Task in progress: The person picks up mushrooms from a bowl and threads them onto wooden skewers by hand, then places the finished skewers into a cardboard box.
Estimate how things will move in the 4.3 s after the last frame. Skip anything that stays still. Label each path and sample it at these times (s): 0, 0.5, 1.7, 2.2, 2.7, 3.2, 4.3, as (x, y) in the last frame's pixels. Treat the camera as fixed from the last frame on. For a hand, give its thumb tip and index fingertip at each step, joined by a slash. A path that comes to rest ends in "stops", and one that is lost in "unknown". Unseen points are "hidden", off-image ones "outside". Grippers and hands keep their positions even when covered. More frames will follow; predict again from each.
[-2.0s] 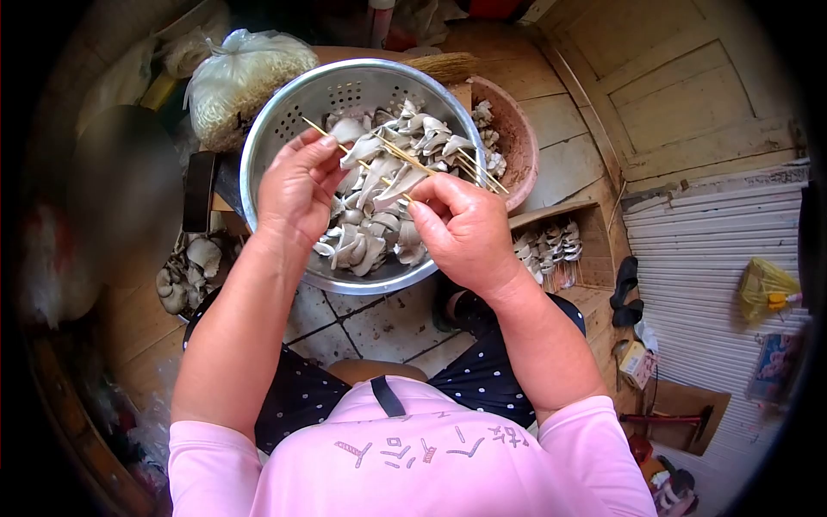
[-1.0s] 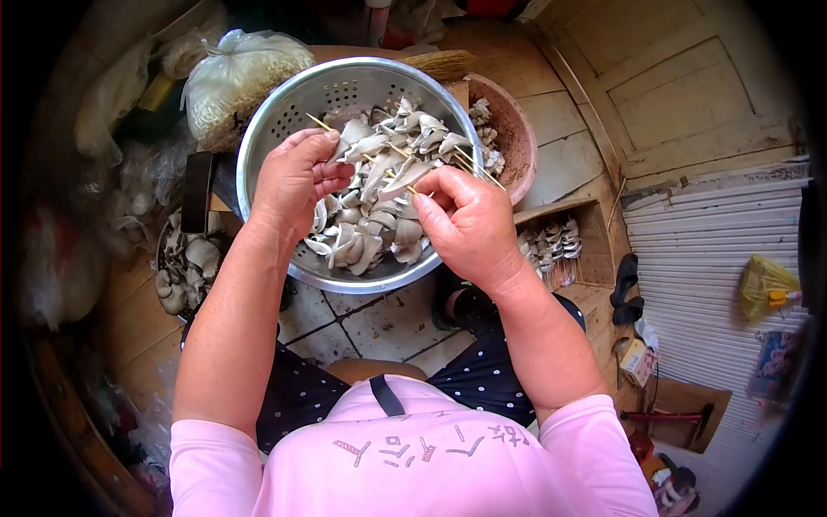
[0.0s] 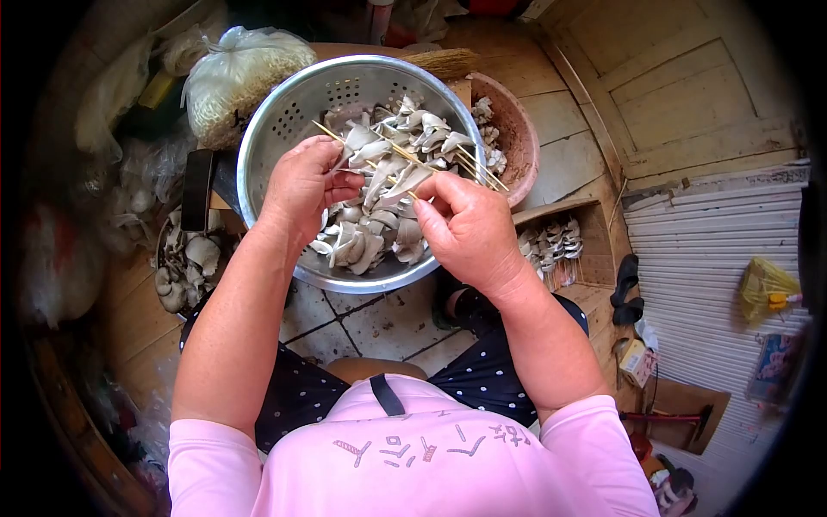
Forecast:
wooden skewer with mushrooms: (371, 163) (371, 168) (365, 172) (363, 174) (362, 174) stops
left hand: (336, 143)/(347, 145) (341, 145)/(351, 149) (358, 153)/(360, 153) (360, 155)/(361, 155) stops
right hand: (424, 205)/(424, 199) (421, 211)/(423, 203) (404, 224)/(413, 216) (398, 229)/(407, 219) unknown

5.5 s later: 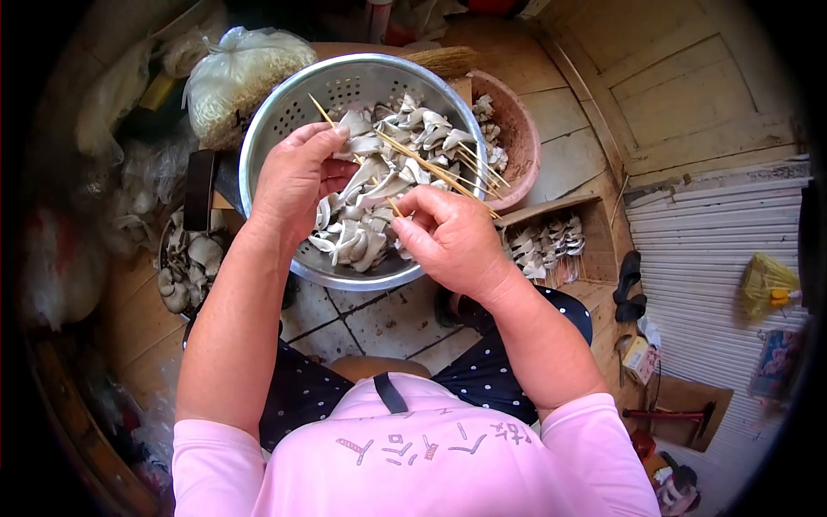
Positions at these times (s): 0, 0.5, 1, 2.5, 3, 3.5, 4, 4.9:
wooden skewer with mushrooms: (358, 159) (388, 136) (385, 139) (350, 177) (355, 175) (351, 171) (346, 174) (352, 164)
grey oyster mushroom piece: (353, 125) (374, 109) (371, 115) (341, 143) (349, 142) (346, 139) (339, 141) (345, 131)
grey oyster mushroom piece: hidden hidden hidden (307, 114) (334, 131) (329, 127) (319, 124) (322, 123)
left hand: (338, 123)/(345, 127) (374, 234)/(365, 229) (367, 246)/(356, 237) (284, 114)/(287, 113) (316, 131)/(313, 127) (322, 130)/(317, 122) (307, 127)/(297, 122) (346, 145)/(341, 133)
right hand: (399, 225)/(406, 216) (427, 203)/(430, 199) (424, 209)/(429, 203) (405, 237)/(409, 228) (406, 234)/(412, 229) (402, 229)/(406, 222) (398, 234)/(403, 225) (402, 225)/(408, 217)

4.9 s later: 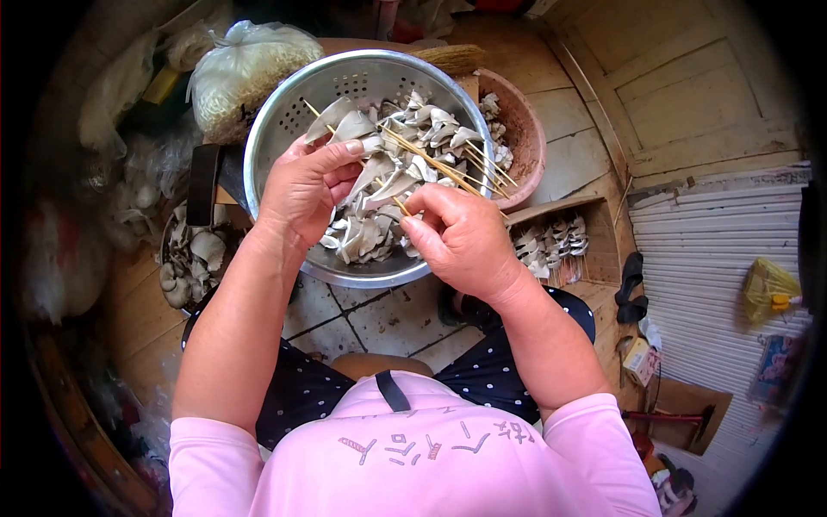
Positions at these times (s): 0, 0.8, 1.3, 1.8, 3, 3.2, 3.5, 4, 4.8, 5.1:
wooden skewer with mushrooms: (360, 160) (401, 121) (435, 118) hidden hidden hidden hidden hidden hidden hidden
wooden skewer with mushrooms: hidden hidden hidden hidden (423, 155) (425, 155) (422, 154) (381, 160) (365, 141) (361, 142)
grey oyster mushroom piece: (354, 127) (393, 95) hidden hidden hidden hidden hidden hidden hidden hidden
grey oyster mushroom piece: (331, 118) (373, 84) hidden hidden hidden hidden hidden hidden hidden hidden
grey oyster mushroom piece: hidden hidden hidden hidden (416, 226) (411, 228) (393, 220) (371, 205) (300, 97) (293, 97)
left hand: (355, 140)/(349, 128) (343, 124)/(334, 122) (339, 126)/(333, 121) (337, 132)/(334, 125) (410, 236)/(397, 224) (403, 239)/(390, 229) (390, 231)/(378, 228) (361, 213)/(360, 201) (279, 101)/(300, 101) (271, 102)/(287, 101)
right hand: (410, 223)/(416, 214) (446, 180)/(450, 170) (478, 145)/(480, 141) (486, 149)/(487, 144) (456, 182)/(461, 175) (456, 184)/(462, 183) (460, 185)/(464, 186) (436, 204)/(439, 201) (431, 185)/(431, 179) (432, 185)/(426, 177)

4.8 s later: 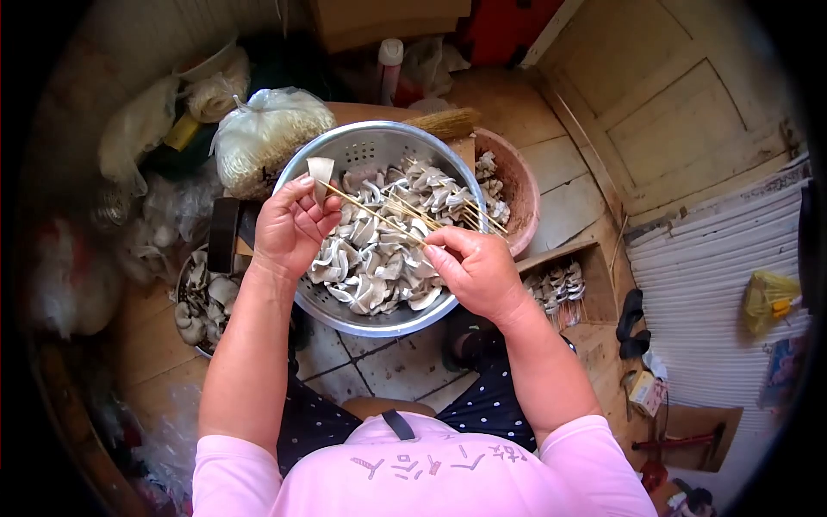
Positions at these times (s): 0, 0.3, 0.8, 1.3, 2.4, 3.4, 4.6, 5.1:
grey oyster mushroom piece: (319, 173) (314, 172) (320, 174) (352, 187) (413, 230) (409, 236) (413, 239) (416, 238)
pale oyster mushroom piece: hidden hidden hidden hidden (337, 200) (388, 219) (394, 226) (397, 226)
small oyster mushroom piece: hidden hidden hidden hidden hidden hidden (323, 179) (347, 191)
left hand: (302, 177)/(319, 176) (295, 176)/(308, 175) (304, 176)/(313, 176) (340, 189)/(345, 195) (336, 196)/(347, 199) (383, 222)/(385, 226) (312, 182)/(320, 183) (340, 194)/(341, 194)

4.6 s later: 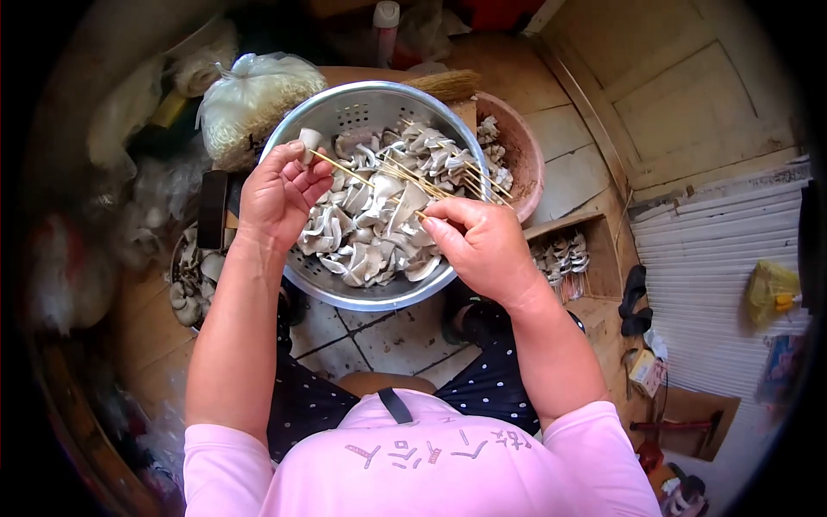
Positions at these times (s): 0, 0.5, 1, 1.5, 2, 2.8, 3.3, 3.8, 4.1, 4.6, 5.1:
wooden skewer with mushrooms: (370, 185) (376, 186) (389, 161) (376, 180) (375, 164) (370, 176) (373, 180) (394, 157) (384, 165) (386, 174) (374, 179)
grey oyster mushroom piece: (408, 203) (412, 202) (424, 183) (411, 198) (411, 191) (409, 200) (412, 201) (426, 181) (420, 188) (423, 198) (413, 201)
pale oyster mushroom piece: (386, 189) (390, 189) (404, 166) (390, 184) (391, 174) (388, 184) (391, 186) (406, 163) (399, 172) (401, 181) (391, 186)
small oyster mushroom piece: (309, 141) (335, 152) (382, 154) (368, 172) (367, 162) (364, 172) (368, 175) (385, 150) (375, 160) (378, 170) (368, 177)
grey oyster mushroom piece: hidden hidden hidden hidden (321, 140) (313, 137) (343, 157) (368, 139) (359, 149) (362, 159) (351, 165)
grey oyster mushroom piece: hidden hidden hidden hidden hidden hidden hidden hidden hidden (348, 195) (318, 146)
left hand: (297, 145)/(307, 146) (327, 155)/(328, 156) (339, 184)/(328, 177) (341, 195)/(336, 195) (317, 160)/(317, 149) (296, 137)/(317, 143) (338, 155)/(342, 164) (340, 157)/(343, 161) (366, 224)/(361, 213) (352, 166)/(348, 170) (308, 143)/(308, 135)
right hand: (433, 225)/(430, 216) (433, 224)/(429, 217) (441, 206)/(438, 201) (433, 217)/(429, 211) (434, 211)/(431, 202) (433, 219)/(431, 210) (435, 221)/(432, 212) (446, 205)/(444, 196) (442, 211)/(440, 204) (447, 219)/(443, 210) (437, 221)/(433, 212)

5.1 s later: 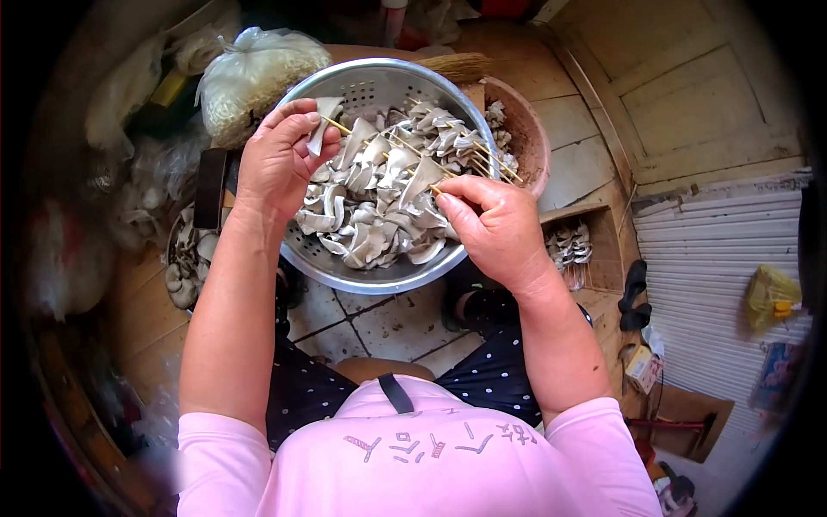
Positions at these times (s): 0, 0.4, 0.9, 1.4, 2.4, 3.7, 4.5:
wooden skewer with mushrooms: (381, 154) (382, 160) (388, 168) (431, 124) (438, 120) hidden hidden
bunch of mushroom skewers: (447, 133) (447, 133) (447, 133) (447, 133) (443, 129) (482, 87) (584, 263)
grey oyster mushroom piece: (423, 178) (423, 182) (426, 185) (462, 149) hidden hidden hidden
pale oyster mushroom piece: (399, 162) (400, 166) (401, 172) (443, 130) hidden hidden hidden
small oyster mushroom piece: (375, 151) (375, 156) (378, 165) (422, 119) hidden hidden hidden
grey oyster mushroom piece: (358, 138) (358, 143) (364, 150) (409, 104) hidden hidden hidden
grey oyster mushroom piece: (323, 119) (323, 120) (350, 145) (395, 96) hidden hidden hidden
left hand: (312, 115)/(313, 107) (313, 115)/(310, 111) (342, 138)/(335, 130) (325, 117)/(323, 111) (352, 134)/(349, 127) (363, 136)/(363, 128) (342, 184)/(340, 172)
right hand: (447, 199)/(443, 191) (447, 203)/(445, 196) (450, 206)/(447, 200) (483, 170)/(480, 163) (487, 164)/(492, 168) (517, 156)/(514, 154) (577, 302)/(573, 301)

